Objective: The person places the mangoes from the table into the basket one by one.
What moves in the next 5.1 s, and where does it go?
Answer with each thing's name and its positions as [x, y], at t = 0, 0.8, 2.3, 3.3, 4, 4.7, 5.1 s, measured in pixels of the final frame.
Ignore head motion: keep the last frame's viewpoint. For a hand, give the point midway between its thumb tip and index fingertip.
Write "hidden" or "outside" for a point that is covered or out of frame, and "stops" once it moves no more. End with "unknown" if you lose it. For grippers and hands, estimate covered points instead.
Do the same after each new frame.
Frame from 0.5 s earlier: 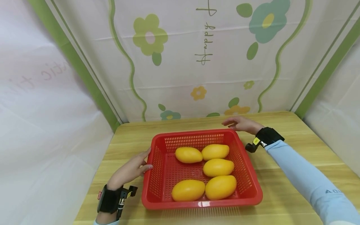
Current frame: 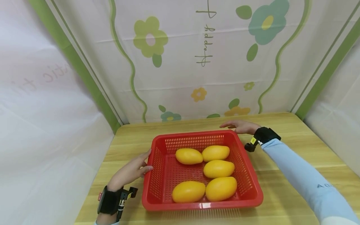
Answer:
yellow mango: hidden hidden [228, 125] [230, 121] [228, 121] [222, 124] [219, 128]
right hand: [224, 132] [225, 139] [227, 125] [230, 121] [227, 121] [221, 126] [217, 129]

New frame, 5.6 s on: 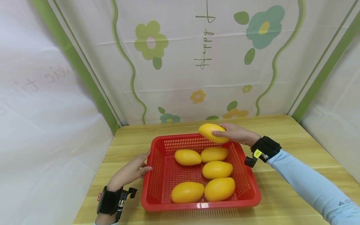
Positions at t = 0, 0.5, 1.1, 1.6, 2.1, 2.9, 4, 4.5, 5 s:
yellow mango: [214, 133] [209, 138] [204, 144] [199, 150] [195, 154] [191, 163] [188, 172] stops
right hand: [212, 133] [208, 137] [202, 142] [197, 149] [194, 150] [190, 162] [187, 173] [189, 173] [202, 155]

